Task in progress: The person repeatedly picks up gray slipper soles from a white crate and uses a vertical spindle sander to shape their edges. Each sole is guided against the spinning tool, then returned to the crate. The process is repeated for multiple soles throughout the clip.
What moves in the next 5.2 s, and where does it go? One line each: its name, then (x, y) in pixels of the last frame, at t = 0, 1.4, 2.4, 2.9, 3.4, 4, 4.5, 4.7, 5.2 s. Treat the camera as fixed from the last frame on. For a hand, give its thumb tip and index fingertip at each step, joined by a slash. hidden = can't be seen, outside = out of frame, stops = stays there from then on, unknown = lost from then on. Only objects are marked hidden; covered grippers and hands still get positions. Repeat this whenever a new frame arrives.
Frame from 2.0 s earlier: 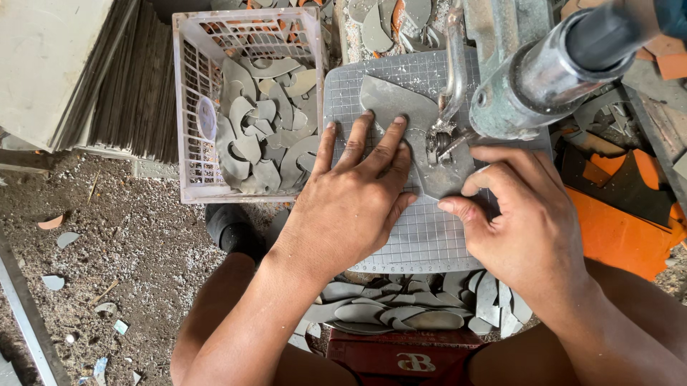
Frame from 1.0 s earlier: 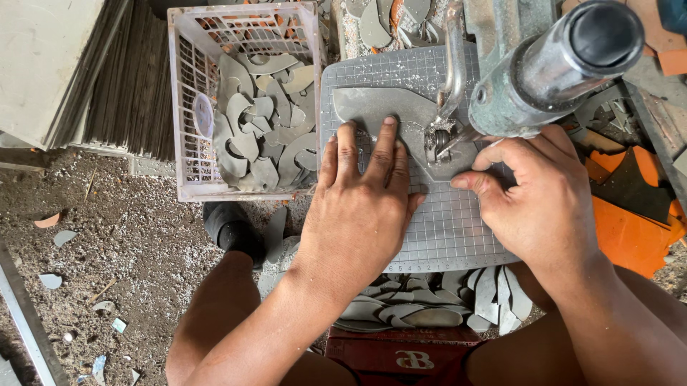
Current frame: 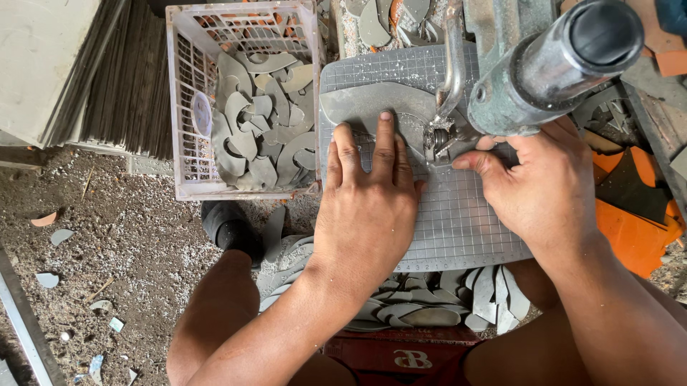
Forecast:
gray slipper sole: (395, 107) (343, 76) hidden hidden (215, 147) stops
gray slipper sole: hidden hidden (359, 301) (365, 307) (474, 247) (420, 187) (419, 182) (422, 181) (430, 181)
left hand: (417, 186)/(394, 140) (314, 115)/(276, 69) (190, 160)/(185, 160) (232, 160)/(222, 162) (392, 275)/(388, 235) (386, 212)/(385, 154) (388, 203)/(390, 147) (391, 199)/(391, 143) (400, 203)/(391, 150)
right hand: (466, 153)/(474, 151) (496, 98)/(493, 79) (369, 303)/(369, 289) (375, 276)/(368, 267) (527, 240)/(539, 234) (474, 235)/(473, 214) (477, 229)/(472, 212) (470, 226)/(474, 208) (490, 198)/(492, 188)

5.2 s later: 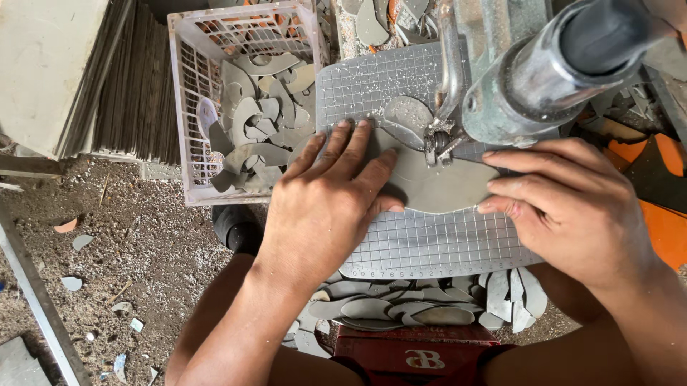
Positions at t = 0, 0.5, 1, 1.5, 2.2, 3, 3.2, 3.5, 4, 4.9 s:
gray slipper sole: (429, 182) (436, 176) (448, 173) (454, 166) (419, 184) (428, 178) (430, 174) (429, 169) (425, 153) (422, 148)
left hand: (398, 206)/(387, 152) (412, 206)/(389, 159) (430, 207)/(409, 168) (449, 198)/(417, 171) (328, 74)/(286, 15) (403, 236)/(400, 185) (412, 237)/(402, 183) (425, 235)/(408, 183) (452, 231)/(423, 184) (382, 211)/(402, 163)
right hand: (493, 197)/(495, 187) (491, 178)/(515, 163) (504, 135)/(508, 128) (533, 98)/(542, 95) (484, 165)/(511, 137) (464, 195)/(473, 157) (461, 190)/(471, 154) (461, 183)/(469, 150) (462, 159)/(470, 155) (421, 227)/(462, 214)

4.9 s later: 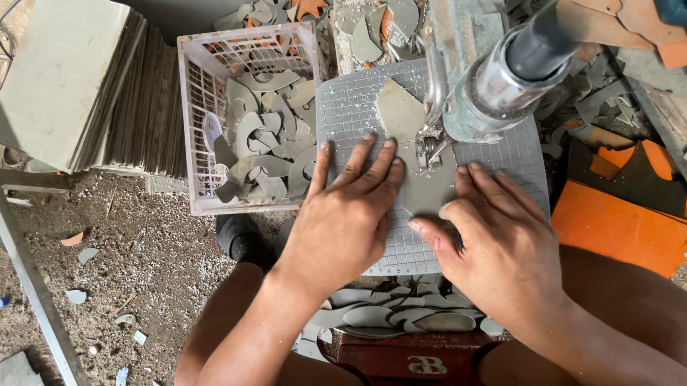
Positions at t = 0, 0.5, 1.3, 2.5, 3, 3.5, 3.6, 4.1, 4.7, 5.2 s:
gray slipper sole: (415, 150) (413, 138) (406, 129) (390, 118) (384, 115) (375, 109) (369, 107) (257, 104) stops
left hand: (380, 210)/(398, 165) (388, 212)/(395, 162) (394, 201)/(390, 160) (385, 201)/(387, 157) (382, 202)/(384, 156) (370, 197)/(377, 152) (363, 178)/(375, 139) (255, 129)/(190, 90) (194, 180)/(186, 195) (202, 189)/(193, 196)
right hand: (417, 224)/(454, 211) (433, 215)/(460, 198) (449, 194)/(474, 178) (458, 157)/(486, 146) (455, 150)/(468, 133) (468, 144)/(462, 137) (469, 139)/(469, 130) (539, 107)/(538, 90) (419, 271)/(420, 253) (380, 274)/(364, 265)

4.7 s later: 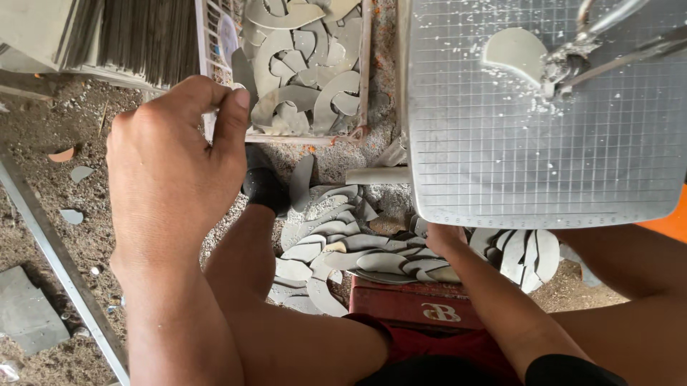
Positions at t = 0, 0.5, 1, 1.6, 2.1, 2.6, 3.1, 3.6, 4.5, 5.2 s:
gray slipper sole: hidden hidden (537, 207) (593, 145) (518, 170) (499, 174) (514, 143) (509, 124) (527, 120) (537, 116)
small gray crescent cutout: (515, 53) (515, 53) (515, 53) (515, 53) (525, 42) hidden hidden hidden hidden hidden
left hand: (243, 91)/(229, 110) (258, 101)/(242, 110) (426, 120)/(411, 123) (495, 177)/(497, 150) (498, 114)/(501, 71) outside (476, 171)/(475, 112) (471, 142)/(481, 87) (490, 147)/(486, 97) (513, 149)/(499, 106)
right hand: (428, 234)/(430, 216) (402, 232)/(384, 222) (646, 199)/(644, 160) (522, 232)/(510, 200) (585, 185)/(574, 159) (574, 195)/(565, 160) (562, 190)/(555, 161) (555, 184)/(552, 154) (572, 136)/(593, 119) (618, 77)/(620, 71)

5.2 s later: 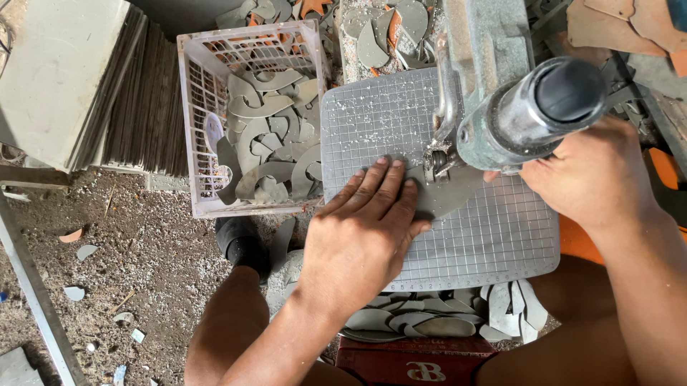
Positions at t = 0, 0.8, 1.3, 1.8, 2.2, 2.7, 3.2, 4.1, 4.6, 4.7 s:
gray slipper sole: (445, 190) (449, 181) (423, 200) (426, 189) (428, 186) (426, 170) (423, 161) (412, 137) stops
left hand: (423, 222)/(408, 187) (445, 210)/(419, 176) (386, 249)/(387, 218) (409, 251)/(393, 226) (427, 249)/(403, 233) (449, 249)/(422, 231) (459, 237)/(429, 226) (465, 216)/(427, 206) (406, 205)/(398, 160) (406, 205)/(397, 160)
right hand: (511, 152)/(509, 148) (511, 114)/(521, 114) (459, 232)/(474, 189) (455, 209)/(467, 173) (469, 206)/(470, 168) (471, 196)/(467, 166) (477, 197)/(463, 154) (461, 204)/(469, 187) (445, 211)/(460, 191) (454, 206)/(460, 188)

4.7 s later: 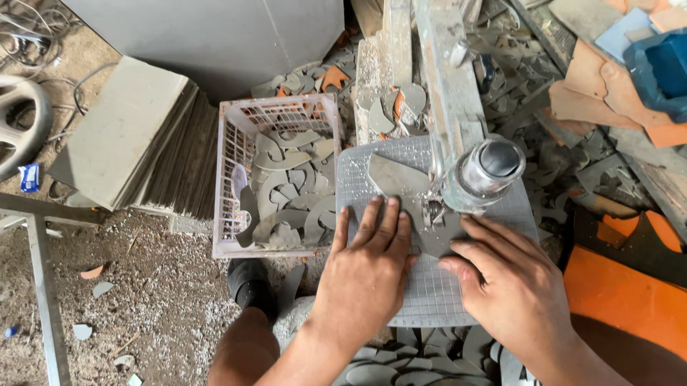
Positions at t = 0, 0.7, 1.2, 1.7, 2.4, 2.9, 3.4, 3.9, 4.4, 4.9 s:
gray slipper sole: (413, 197) (411, 192) (402, 187) (398, 188) (389, 185) (385, 181) (364, 160) hidden hidden hidden
gray slipper sole: hidden hidden hidden hidden hidden hidden hidden hidden (412, 321) (379, 353)
left hand: (408, 258)/(400, 217) (407, 261)/(399, 217) (406, 258)/(398, 215) (404, 255)/(397, 214) (402, 249)/(396, 213) (399, 249)/(393, 213) (339, 201)/(318, 166) (282, 231)/(261, 217) (262, 259)/(240, 239) (274, 259)/(249, 237)
right hand: (452, 262)/(458, 245) (465, 247)/(465, 235) (474, 234)/(464, 227) (472, 229)/(462, 220) (470, 220)/(461, 216) (460, 217)/(472, 211) (474, 205)/(459, 177) (521, 246)/(537, 233) (406, 330)/(425, 312) (393, 350)/(373, 333)

